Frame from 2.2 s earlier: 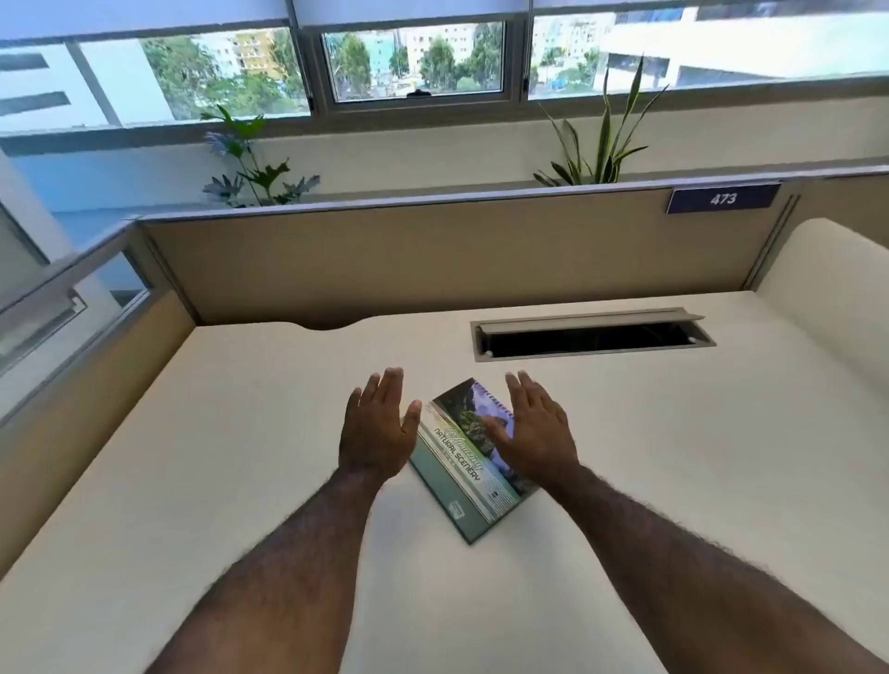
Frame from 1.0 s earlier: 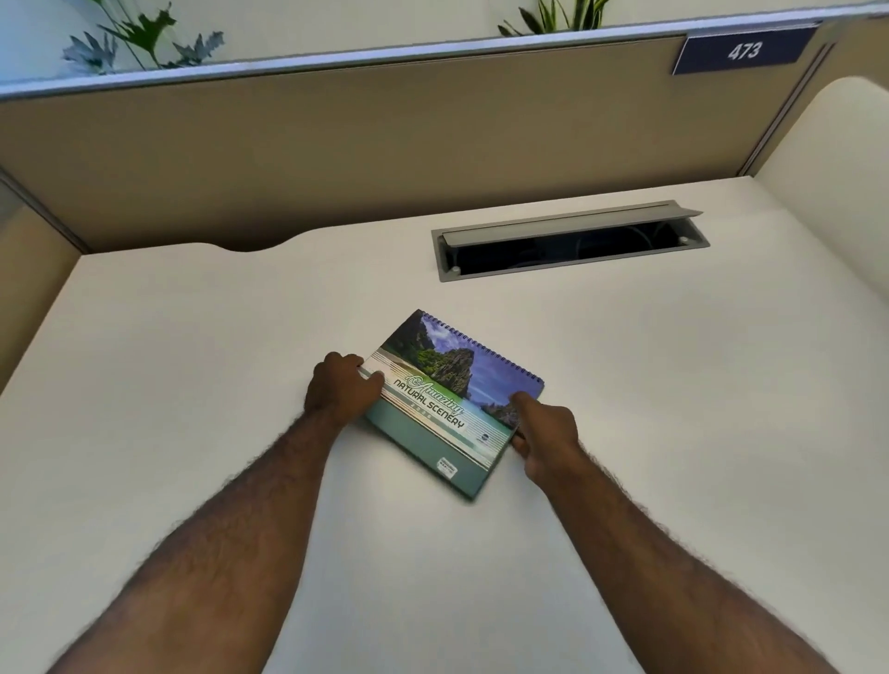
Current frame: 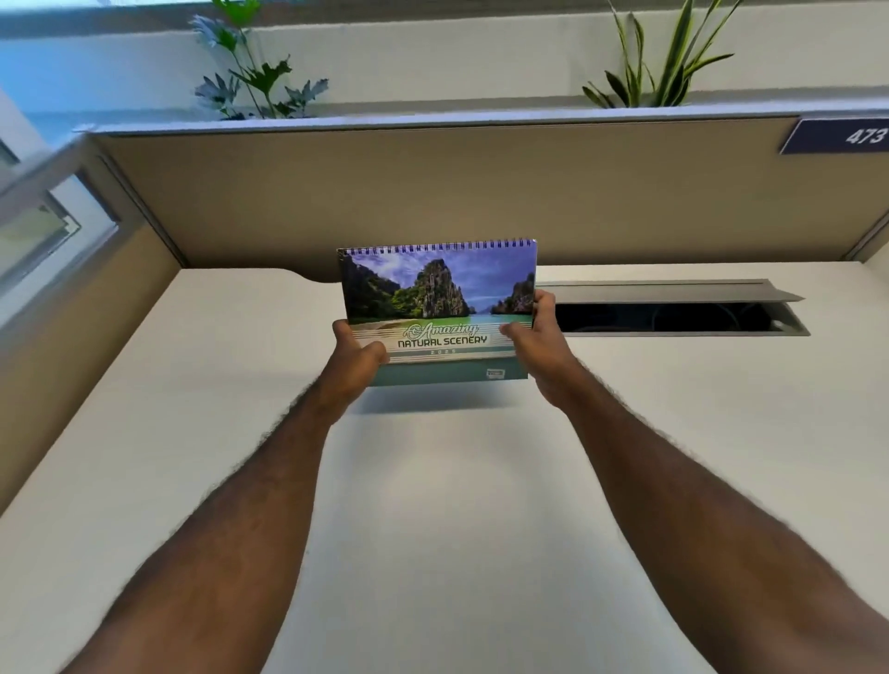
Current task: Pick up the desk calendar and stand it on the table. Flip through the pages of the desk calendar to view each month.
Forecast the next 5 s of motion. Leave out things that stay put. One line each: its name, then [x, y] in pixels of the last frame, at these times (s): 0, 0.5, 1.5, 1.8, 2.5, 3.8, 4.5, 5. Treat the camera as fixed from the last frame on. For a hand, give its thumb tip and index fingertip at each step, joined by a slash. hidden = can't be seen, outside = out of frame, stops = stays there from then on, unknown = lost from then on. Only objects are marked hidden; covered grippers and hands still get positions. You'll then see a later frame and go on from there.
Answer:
spiral-bound desk calendar: [439, 313] [431, 279] stops
left hand: [380, 350]/[363, 330] [380, 316]/[367, 295] [369, 332]/[368, 322] [367, 337]/[373, 318] [368, 335]/[364, 321] [372, 330]/[369, 321] [371, 330]/[370, 325] [374, 332]/[376, 320]
right hand: [505, 328]/[518, 299] [489, 296]/[498, 271] [487, 297]/[506, 303] [500, 292]/[505, 303] [508, 269]/[492, 261] [493, 276]/[497, 269] [486, 295]/[497, 290] [502, 288]/[507, 296]

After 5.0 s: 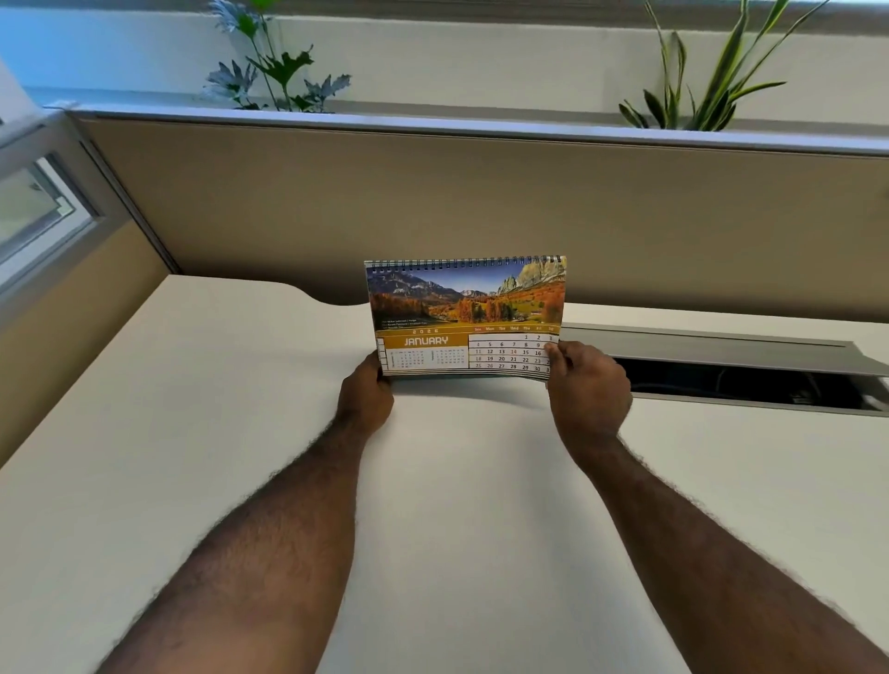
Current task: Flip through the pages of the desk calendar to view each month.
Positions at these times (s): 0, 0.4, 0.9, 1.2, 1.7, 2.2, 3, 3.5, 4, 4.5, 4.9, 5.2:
right hand: [555, 341]/[557, 349] [562, 340]/[555, 339] [592, 187]/[590, 190] [566, 168]/[566, 179] [555, 310]/[537, 312] [584, 275]/[573, 303] [554, 335]/[559, 343] [574, 283]/[564, 273] [585, 182]/[579, 176] [536, 285]/[535, 286] [531, 303]/[540, 317] [572, 297]/[560, 302]

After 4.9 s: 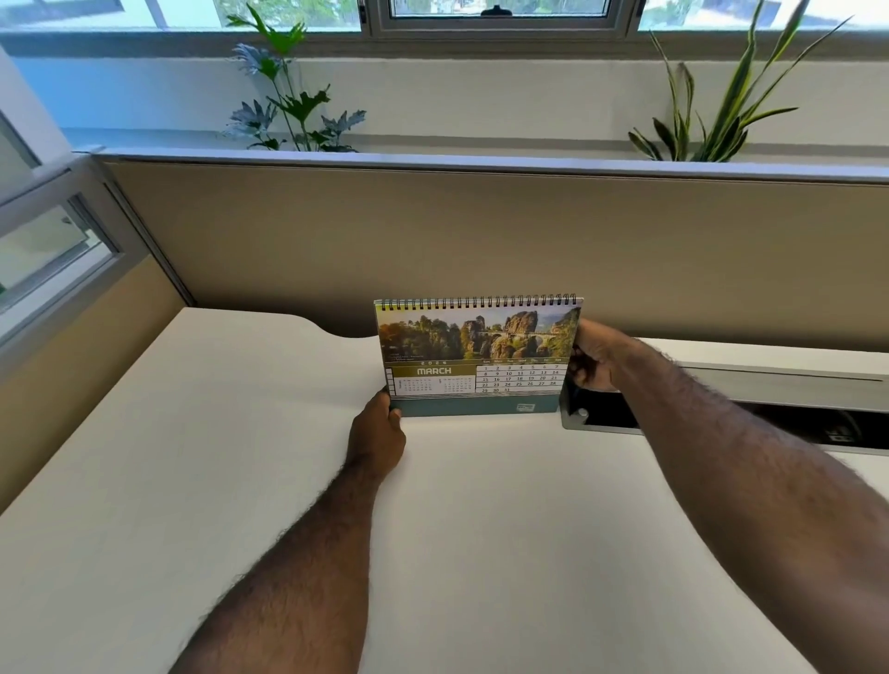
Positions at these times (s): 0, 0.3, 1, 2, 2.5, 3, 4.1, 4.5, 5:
right hand: [545, 337]/[556, 352] [588, 331]/[576, 336] [559, 386]/[572, 395] [628, 250]/[597, 274] [570, 222]/[570, 228] [553, 348]/[565, 338] [577, 372]/[573, 380] [593, 368]/[591, 384] [608, 290]/[607, 305]

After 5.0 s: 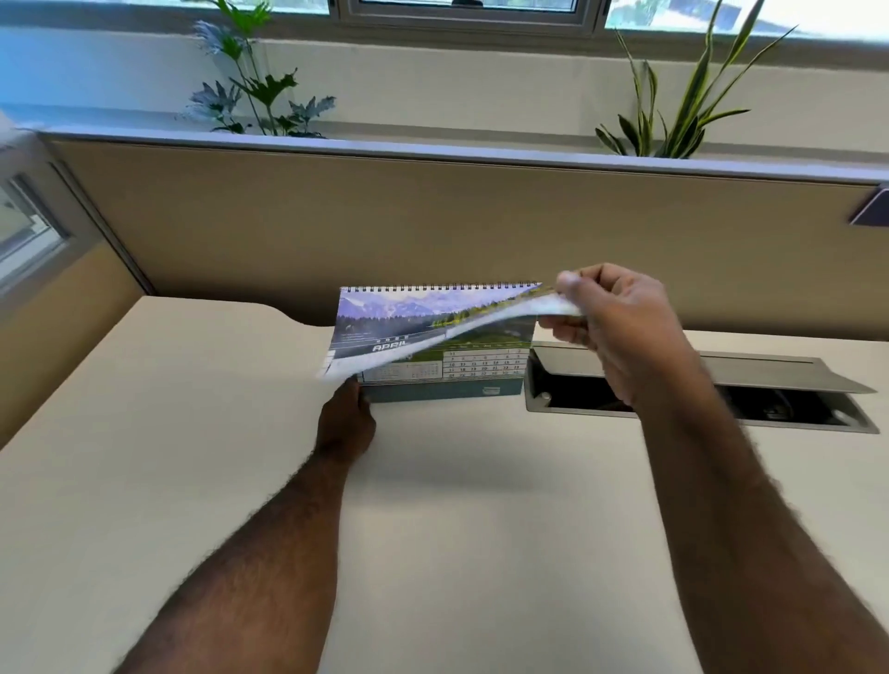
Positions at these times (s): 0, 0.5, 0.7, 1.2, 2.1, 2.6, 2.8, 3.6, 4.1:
right hand: [562, 275]/[560, 289] [540, 201]/[534, 213] [519, 268]/[527, 270] [548, 318]/[536, 322] [527, 364]/[527, 373] [545, 356]/[532, 358] [560, 304]/[557, 299] [514, 298]/[519, 298] [499, 332]/[509, 335]

